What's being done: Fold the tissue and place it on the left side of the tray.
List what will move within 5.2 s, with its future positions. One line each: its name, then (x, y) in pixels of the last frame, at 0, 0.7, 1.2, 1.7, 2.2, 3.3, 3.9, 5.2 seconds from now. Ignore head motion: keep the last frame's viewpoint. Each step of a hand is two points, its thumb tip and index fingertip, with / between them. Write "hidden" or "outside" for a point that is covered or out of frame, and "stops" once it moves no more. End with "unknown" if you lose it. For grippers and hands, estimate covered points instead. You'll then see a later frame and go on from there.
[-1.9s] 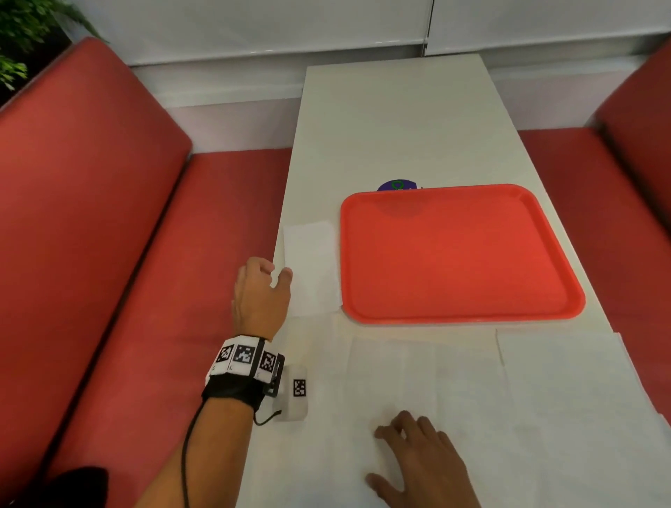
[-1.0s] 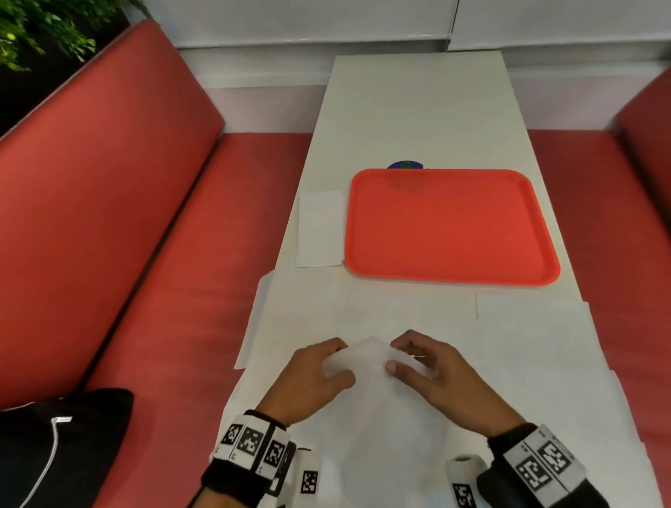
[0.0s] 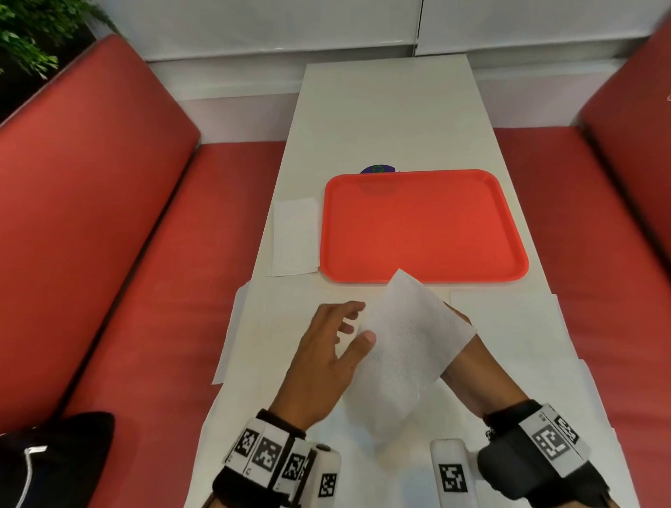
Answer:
white paper tissue: (404, 351) (302, 223) (296, 236) (296, 236) (296, 236) (296, 236) (296, 236) hidden
white paper tissue: hidden (368, 359) (368, 359) (368, 359) (384, 355) (370, 326) (390, 335) (298, 236)
left hand: (371, 335)/(369, 310) (288, 212)/(280, 233) (283, 223)/(272, 234) (330, 328)/(328, 330) (368, 340)/(362, 360) (307, 309)/(300, 316) (371, 330)/(352, 325) (275, 214)/(269, 225)
right hand: (409, 323)/(404, 316) (414, 310)/(423, 327) (378, 384)/(388, 366) (391, 376)/(392, 379) (410, 375)/(411, 376) (418, 325)/(392, 314) (419, 326)/(392, 316) (405, 352)/(402, 339)

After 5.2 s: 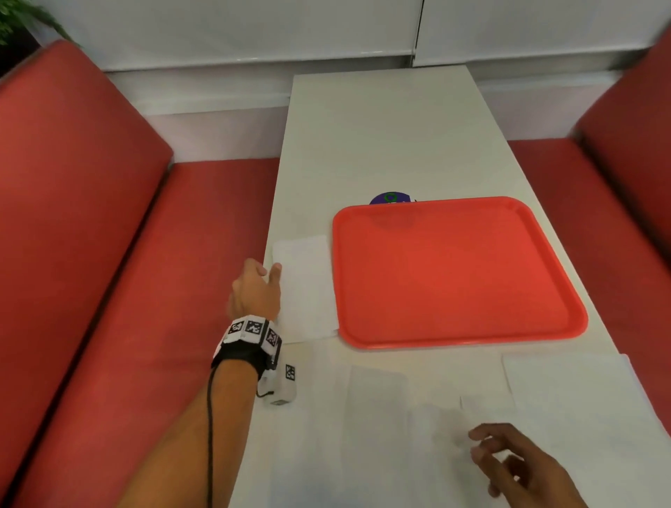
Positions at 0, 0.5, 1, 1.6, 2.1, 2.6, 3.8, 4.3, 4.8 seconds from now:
white paper tissue: (582, 403) (582, 403) (565, 416) (661, 375) (613, 431) (536, 419) (309, 294) stops
left hand: (275, 264)/(267, 277) (419, 389)/(423, 392) (528, 484)/(534, 491) (573, 452)/(533, 422) (621, 447)/(618, 414) (559, 432)/(536, 415) (289, 283)/(278, 274) outside outside
right hand: (472, 461)/(472, 452) (657, 432)/(656, 422) (629, 414)/(666, 402) outside outside (631, 452)/(617, 395) outside outside outside

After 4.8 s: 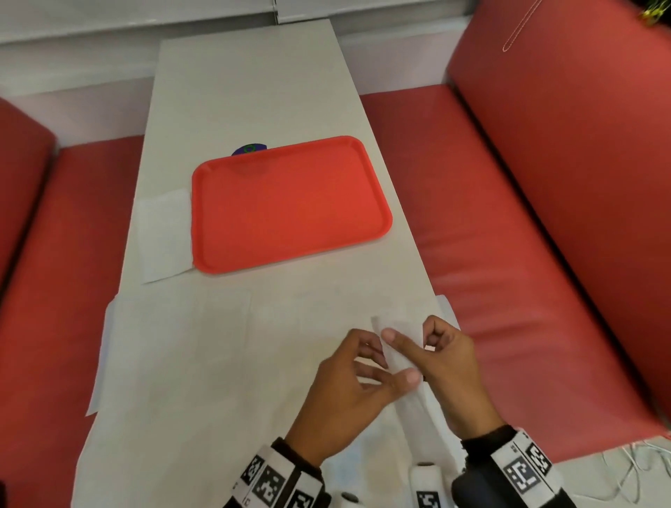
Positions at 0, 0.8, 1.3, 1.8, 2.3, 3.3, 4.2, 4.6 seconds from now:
white paper tissue: (411, 382) (297, 334) (255, 312) (132, 227) (96, 226) stops
white paper tissue: (154, 349) (154, 349) (154, 349) hidden hidden (110, 338) (140, 282) (173, 276)
left hand: (415, 373)/(390, 347) (245, 305)/(263, 283) (220, 283)/(221, 270) (132, 221)/(134, 227) (97, 221)/(102, 234) (68, 329)/(73, 334) (56, 294)/(69, 276) (148, 287)/(155, 286)
right hand: (387, 337)/(432, 356) (335, 316)/(317, 310) (290, 290)/(274, 295) (259, 299)/(244, 297) (284, 329)/(271, 330) (177, 390)/(169, 374) (163, 272)/(165, 261) (179, 273)/(146, 286)

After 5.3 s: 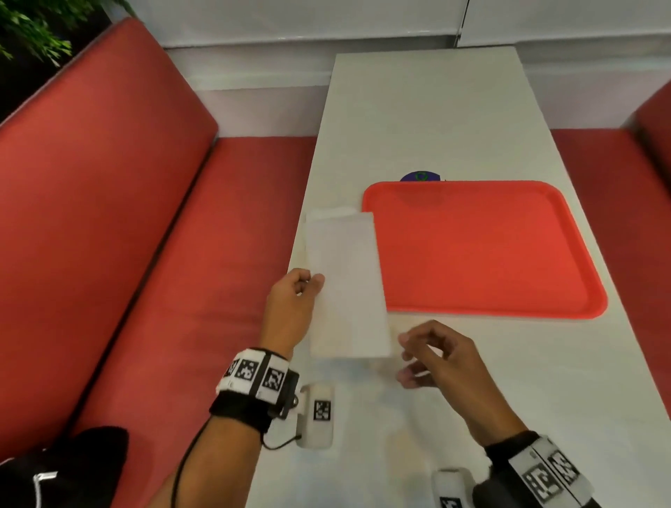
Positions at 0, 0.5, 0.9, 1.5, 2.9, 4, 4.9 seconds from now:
white paper tissue: (348, 285) (333, 247) (337, 253) (334, 255) (332, 261) (332, 261) hidden
white paper tissue: hidden hidden hidden hidden (396, 355) (446, 384) (335, 248)
left hand: (320, 274)/(320, 288) (305, 236)/(306, 242) (303, 247)/(298, 255) (309, 269)/(308, 261) (377, 343)/(373, 346) (455, 292)/(440, 299) (323, 215)/(310, 233)
right hand: (403, 339)/(405, 347) (441, 370)/(437, 378) (404, 356)/(407, 344) (355, 288)/(366, 261) (401, 393)/(432, 320) (469, 351)/(426, 329) (457, 396)/(449, 388)

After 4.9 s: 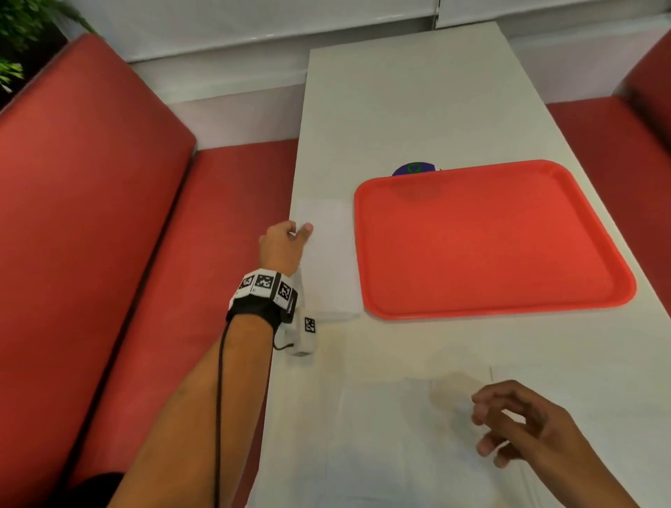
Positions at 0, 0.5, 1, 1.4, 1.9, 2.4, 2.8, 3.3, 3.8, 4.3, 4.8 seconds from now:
white paper tissue: hidden hidden (489, 482) (489, 482) (534, 503) (498, 481) (500, 504) (360, 320) (328, 262) (329, 271) (329, 271)
left hand: (310, 223)/(298, 245) (383, 338)/(387, 337) outside/(455, 475) outside/(502, 499) outside/(574, 473) (483, 472)/(474, 462) (512, 456)/(500, 461) (336, 320)/(335, 345) (309, 247)/(301, 262) (350, 334)/(342, 346) outside/(401, 479)
right hand: (490, 431)/(474, 410) (532, 462)/(532, 447) outside/(536, 487) outside outside outside/(561, 485) (541, 491)/(502, 445) (437, 411)/(443, 377) (482, 457)/(487, 431) (465, 470)/(471, 444) outside/(469, 456)

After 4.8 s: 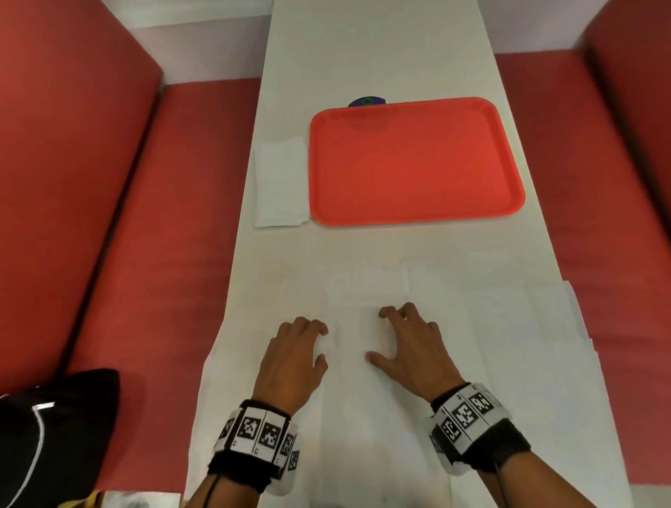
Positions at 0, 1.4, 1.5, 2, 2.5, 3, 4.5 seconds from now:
white paper tissue: (362, 340) (386, 319) (393, 319) (376, 307) (286, 166) (284, 178) (284, 178)
white paper tissue: hidden hidden hidden hidden hidden (338, 324) (410, 266)
left hand: (323, 354)/(327, 330) (359, 296)/(355, 300) (381, 303)/(370, 303) (349, 286)/(347, 291) (262, 163)/(262, 172) (264, 167)/(262, 171) (425, 314)/(402, 265)
right hand: (365, 353)/(378, 315) (398, 304)/(395, 286) (401, 293)/(393, 279) (398, 261)/(388, 265) (380, 310)/(376, 311) (363, 339)/(364, 317) (404, 277)/(418, 249)

